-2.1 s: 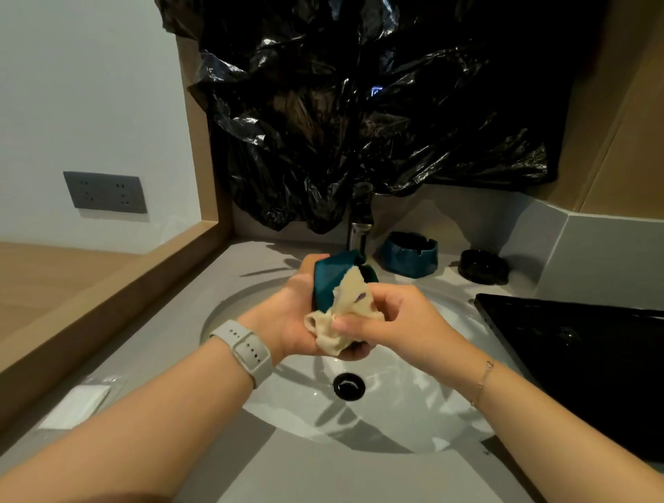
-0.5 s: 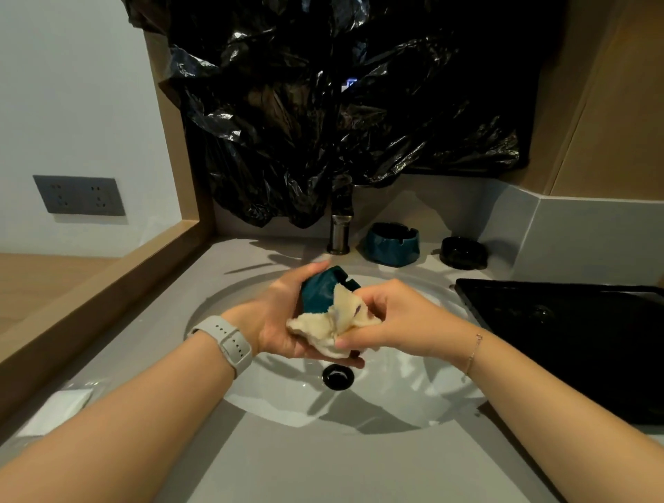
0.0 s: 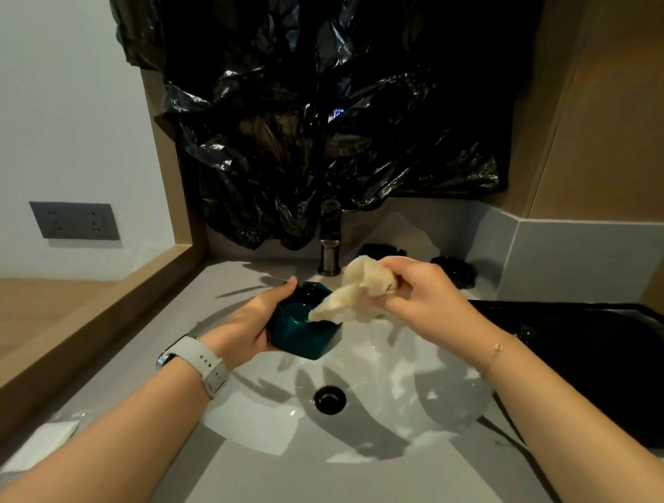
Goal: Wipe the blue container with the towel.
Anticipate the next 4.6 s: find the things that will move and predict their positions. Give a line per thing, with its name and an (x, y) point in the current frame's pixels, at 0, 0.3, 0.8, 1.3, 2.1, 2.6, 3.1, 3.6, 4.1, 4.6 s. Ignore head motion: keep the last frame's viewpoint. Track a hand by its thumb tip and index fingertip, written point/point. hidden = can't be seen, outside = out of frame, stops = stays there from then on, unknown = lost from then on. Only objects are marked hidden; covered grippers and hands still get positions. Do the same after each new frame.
teal faceted ceramic container: (303, 324) (395, 293) (499, 314) (478, 314) (501, 313) stops
blue faceted ceramic container: (381, 253) (381, 253) (381, 253) (381, 253) (385, 266) (375, 293) (337, 337) (341, 318) (337, 328) (342, 344)
cream dotted towel: (356, 289) (518, 263) (579, 270) (537, 251) (442, 312) (448, 306) (423, 328) (415, 338) (426, 351) (354, 312)
left hand: (301, 280)/(308, 297) (382, 257)/(397, 271) (494, 286)/(500, 295) (481, 294)/(478, 299) (377, 256)/(360, 261) (362, 299)/(363, 301) (334, 346)/(326, 349) (328, 348)/(325, 293) (330, 325)/(322, 305) (324, 303)/(337, 315)
right hand: (365, 295)/(363, 288) (517, 239)/(516, 233) (597, 238)/(581, 250) (532, 248)/(527, 240) (431, 299)/(426, 278) (440, 294)/(435, 295) (413, 312)/(412, 313) (404, 327)/(403, 323) (408, 317)/(410, 323) (351, 307)/(353, 292)

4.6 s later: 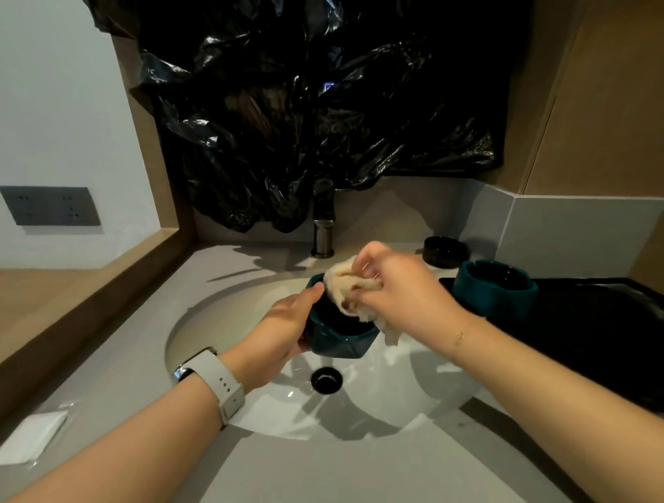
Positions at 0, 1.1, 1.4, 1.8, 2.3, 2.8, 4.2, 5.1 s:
cream dotted towel: (353, 290) (342, 329) (334, 297) (352, 326) (337, 330) (328, 330) (358, 307) (369, 247)
left hand: (321, 283)/(334, 295) (331, 286)/(341, 303) (325, 282)/(345, 296) (337, 292)/(343, 307) (332, 289)/(334, 309) (322, 290)/(329, 310) (321, 289)/(325, 313) (312, 288)/(315, 311)
right hand: (350, 285)/(351, 271) (347, 330)/(344, 332) (352, 297)/(334, 299) (363, 320)/(357, 316) (339, 339)/(347, 345) (334, 340)/(336, 348) (341, 283)/(353, 279) (346, 207)/(348, 219)

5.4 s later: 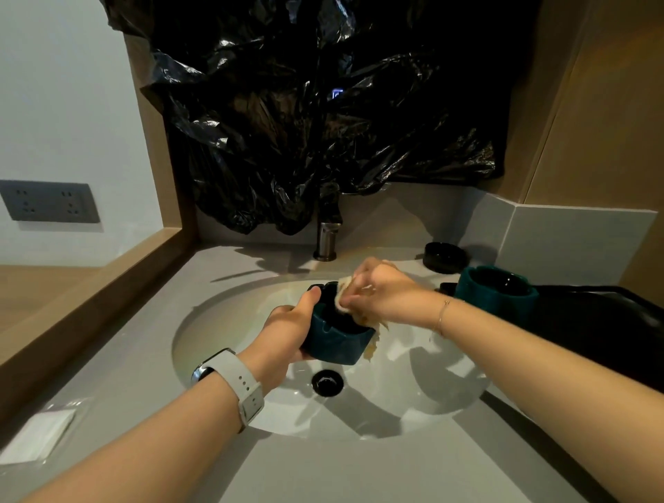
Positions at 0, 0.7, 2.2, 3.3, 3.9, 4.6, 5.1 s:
blue faceted ceramic container: (336, 327) (338, 332) (318, 320) (328, 324) (300, 288) (312, 285) (327, 308)
cream dotted towel: (356, 306) (373, 331) (352, 329) (354, 305) (306, 339) (331, 317) (350, 298)
left hand: (317, 286)/(318, 309) (332, 295)/(325, 311) (312, 267)/(304, 292) (333, 271)/(340, 295) (285, 251)/(260, 265) (306, 257)/(295, 271) (322, 265)/(317, 273)
right hand: (338, 300)/(348, 303) (337, 308)/(358, 321) (335, 311)/(341, 315) (346, 300)/(350, 302) (308, 316)/(291, 316) (327, 300)/(321, 300) (349, 284)/(346, 286)

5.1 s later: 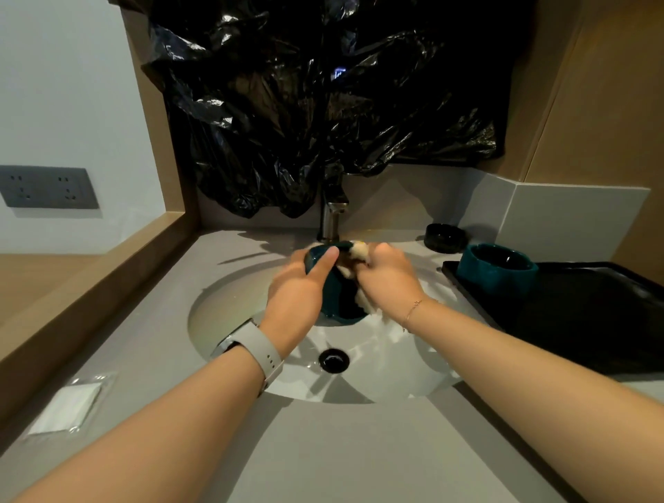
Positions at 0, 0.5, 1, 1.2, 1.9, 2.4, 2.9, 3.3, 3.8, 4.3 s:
blue faceted ceramic container: (338, 284) (325, 269) (327, 257) (341, 293) (320, 260) (331, 289) (332, 261) (353, 273) (389, 312) (369, 281)
cream dotted towel: (359, 276) (350, 268) (329, 313) (367, 280) (345, 284) (342, 260) (342, 315) (392, 286) (399, 283) (381, 259)
left hand: (333, 242)/(327, 251) (316, 233)/(310, 247) (320, 230)/(302, 231) (347, 247)/(334, 253) (313, 230)/(307, 238) (333, 233)/(328, 257) (317, 233)/(308, 241) (374, 283)/(339, 234) (383, 342)/(366, 312) (391, 295)/(370, 279)
right hand: (358, 262)/(354, 265) (339, 263)/(343, 265) (329, 282)/(323, 279) (360, 270)/(359, 273) (338, 262)/(341, 265) (342, 253)/(339, 252) (342, 288)/(337, 283) (375, 267)/(377, 268) (374, 289)/(379, 292) (375, 243)/(363, 251)

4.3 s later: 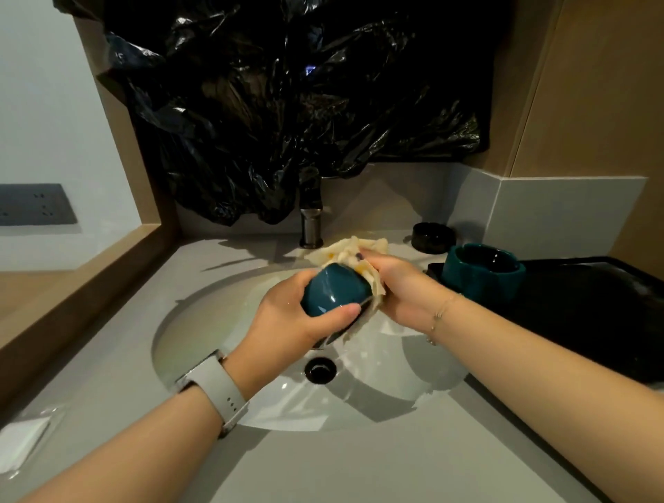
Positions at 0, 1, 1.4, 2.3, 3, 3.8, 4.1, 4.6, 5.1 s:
blue faceted ceramic container: (336, 294) (282, 309) (284, 306) (303, 314) (315, 338) (317, 295) (321, 303) (308, 282) (313, 299)
cream dotted towel: (355, 267) (305, 337) (316, 363) (339, 352) (343, 367) (344, 361) (364, 357) (342, 332) (360, 336)
left hand: (359, 308)/(338, 292) (264, 285)/(291, 298) (261, 287)/(288, 300) (277, 279)/(303, 292) (300, 284)/(318, 304) (276, 254)/(302, 271) (319, 271)/(329, 282) (298, 261)/(323, 267) (314, 260)/(324, 273)
right hand: (348, 250)/(336, 259) (289, 327)/(282, 314) (301, 332)/(299, 340) (316, 280)/(301, 270) (314, 278)/(291, 282) (348, 249)/(315, 278) (347, 250)/(318, 281) (333, 252)/(317, 273) (333, 246)/(302, 278)

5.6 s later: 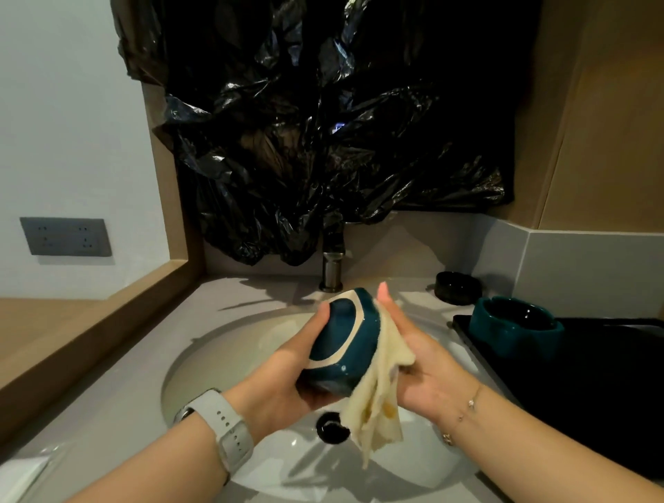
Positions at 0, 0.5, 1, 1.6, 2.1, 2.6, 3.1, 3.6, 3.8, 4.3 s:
blue faceted ceramic container: (340, 340) (347, 306) (332, 330) (336, 335) (357, 323) (334, 323) (328, 319) (347, 317) (325, 316) (329, 312)
cream dotted towel: (379, 384) (369, 372) (352, 393) (350, 399) (382, 395) (349, 396) (354, 396) (372, 371) (342, 368) (356, 374)
left hand: (336, 301)/(354, 330) (349, 291)/(355, 289) (322, 296)/(352, 341) (340, 293)/(358, 336) (380, 319)/(365, 319) (326, 296)/(381, 362) (334, 305)/(384, 354) (350, 289)/(389, 321) (341, 262)/(359, 324) (330, 270)/(389, 327)
right hand: (370, 282)/(322, 315) (355, 280)/(339, 312) (340, 298)/(325, 326) (334, 303)/(321, 331) (370, 290)/(346, 330) (319, 367)/(323, 368) (326, 338)/(321, 337) (353, 301)/(341, 311) (318, 346)/(323, 342) (330, 323)/(328, 331)

